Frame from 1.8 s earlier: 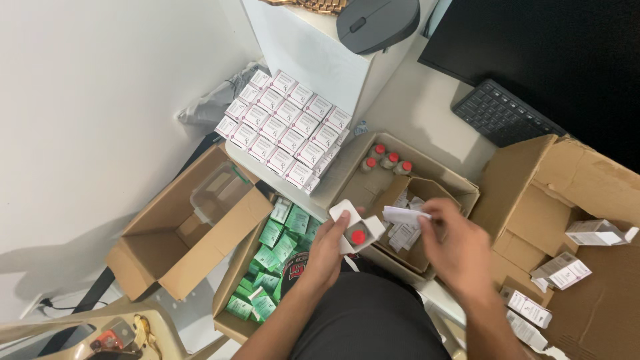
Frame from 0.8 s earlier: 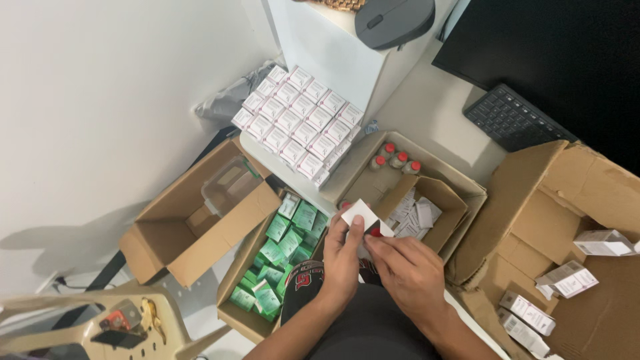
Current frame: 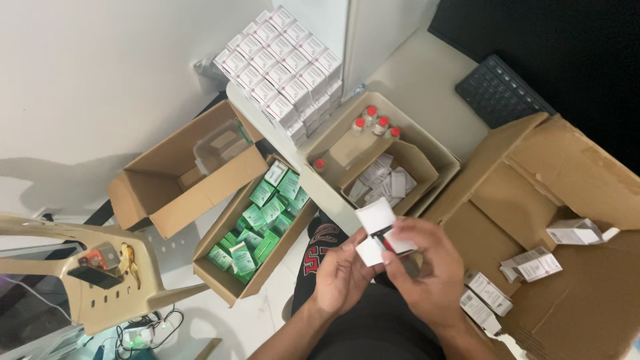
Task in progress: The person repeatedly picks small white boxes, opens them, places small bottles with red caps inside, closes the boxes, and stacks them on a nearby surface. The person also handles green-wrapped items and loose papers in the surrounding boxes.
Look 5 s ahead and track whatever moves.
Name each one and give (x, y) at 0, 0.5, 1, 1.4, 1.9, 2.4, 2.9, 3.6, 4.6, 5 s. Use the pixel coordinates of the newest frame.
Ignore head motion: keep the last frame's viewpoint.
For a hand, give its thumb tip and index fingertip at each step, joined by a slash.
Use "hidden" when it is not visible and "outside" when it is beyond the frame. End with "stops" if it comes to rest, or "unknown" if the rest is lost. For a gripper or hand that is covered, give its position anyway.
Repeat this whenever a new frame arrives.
small white medicine box: (381, 236) (384, 245) (388, 247) (399, 246) (368, 223) (314, 168) (261, 49) (289, 29) stops
small white medicine box: (490, 294) (490, 294) (490, 294) (490, 294) (490, 294) (490, 294) (490, 294) (490, 294) (487, 247) (389, 224)
left hand: (349, 243)/(384, 222) (384, 258)/(393, 230) (380, 252)/(389, 231) (381, 244)/(400, 229) (362, 230)/(372, 215) (309, 175)/(309, 144) (270, 56)/(246, 24) (313, 91)/(281, 51) (447, 270)/(443, 226) (386, 238)/(371, 205)
right hand: (386, 255)/(396, 233) (410, 271)/(404, 248) (405, 257)/(405, 244) (414, 246)/(416, 240) (375, 233)/(376, 221) (320, 184)/(326, 153) (345, 135)/(358, 111) (433, 163)/(443, 150) (481, 262)/(508, 241) (412, 235)/(415, 200)

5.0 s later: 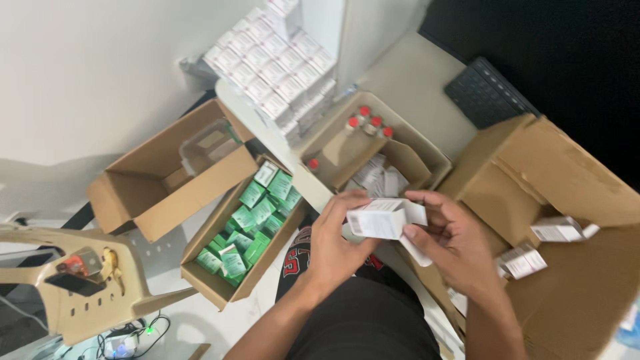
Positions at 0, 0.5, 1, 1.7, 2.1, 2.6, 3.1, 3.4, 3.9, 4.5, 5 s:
small white medicine box: (383, 219) (315, 200) (286, 191) (284, 174) (289, 167) (299, 171) (288, 171) (292, 165) (317, 177) (381, 223) (380, 224)
small red-capped bottle: (313, 165) (313, 165) (313, 165) (319, 144) (324, 128) (289, 160) (286, 171) (290, 165) (313, 177) hidden hidden
folded white paper leaflet: hidden hidden hidden hidden hidden hidden hidden hidden (400, 201) (408, 217) (400, 211)
left hand: (380, 233)/(366, 201) (316, 217)/(297, 168) (282, 190)/(283, 168) (263, 159)/(278, 156) (268, 155)/(279, 154) (278, 158)/(290, 159) (266, 161)/(281, 159) (268, 150)/(284, 151) (290, 168)/(303, 164) (365, 225)/(369, 215) (354, 223)/(363, 214)
right hand: (407, 229)/(409, 195) (318, 194)/(319, 175) (275, 205)/(271, 170) (312, 163)/(310, 163) (334, 136)/(340, 121) (298, 160)/(291, 152) (375, 143)/(378, 141) (379, 197)/(382, 183) (409, 199)/(414, 194) (403, 229)/(402, 214) (388, 236)/(387, 219)

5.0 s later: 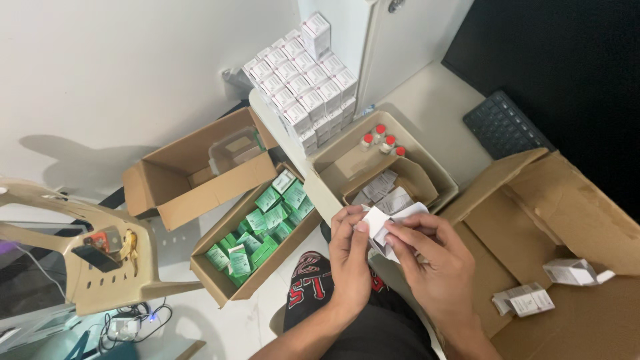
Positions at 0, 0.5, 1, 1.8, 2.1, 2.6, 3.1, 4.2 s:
small white medicine box: (385, 230) (396, 237) (389, 243) (336, 177) (323, 144) (333, 74) (320, 48) (331, 53)
small red-capped bottle: (366, 141) (366, 141) (366, 141) (366, 141) (366, 141) hidden hidden (373, 216)
left hand: (360, 226)/(371, 219) (366, 224)/(378, 218) (372, 250)/(382, 221) (315, 180)/(329, 156) (299, 144)/(315, 125) (306, 83)/(303, 53) (295, 59)/(306, 24) (377, 210)/(381, 195)
right hand: (390, 238)/(391, 221) (388, 262)/(392, 236) (385, 267)/(391, 258) (333, 180)/(335, 165) (316, 150)/(317, 137) (324, 89)/(335, 69) (318, 69)/(319, 51) (372, 199)/(379, 188)

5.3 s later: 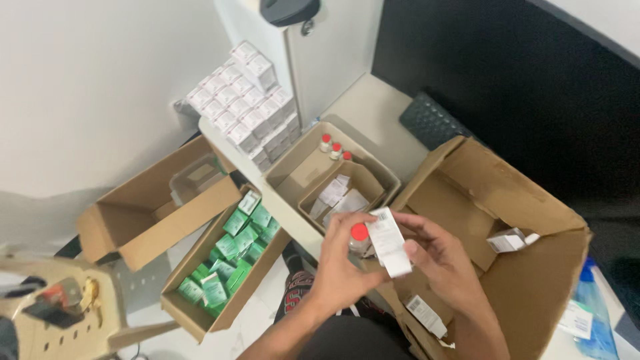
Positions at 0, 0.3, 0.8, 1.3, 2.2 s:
small red-capped bottle: (358, 238) (322, 222) (285, 182) (279, 169) (271, 148)
small white medicine box: (387, 241) (354, 218) (314, 180) (285, 163) (297, 157)
left hand: (396, 271)/(372, 218) (354, 238)/(341, 210) (302, 187)/(296, 158) (266, 144)/(273, 144) (278, 135)/(280, 138)
right hand: (404, 245)/(393, 216) (374, 228)/(370, 206) (306, 188)/(323, 158) (261, 167)/(278, 150) (271, 163)/(294, 131)

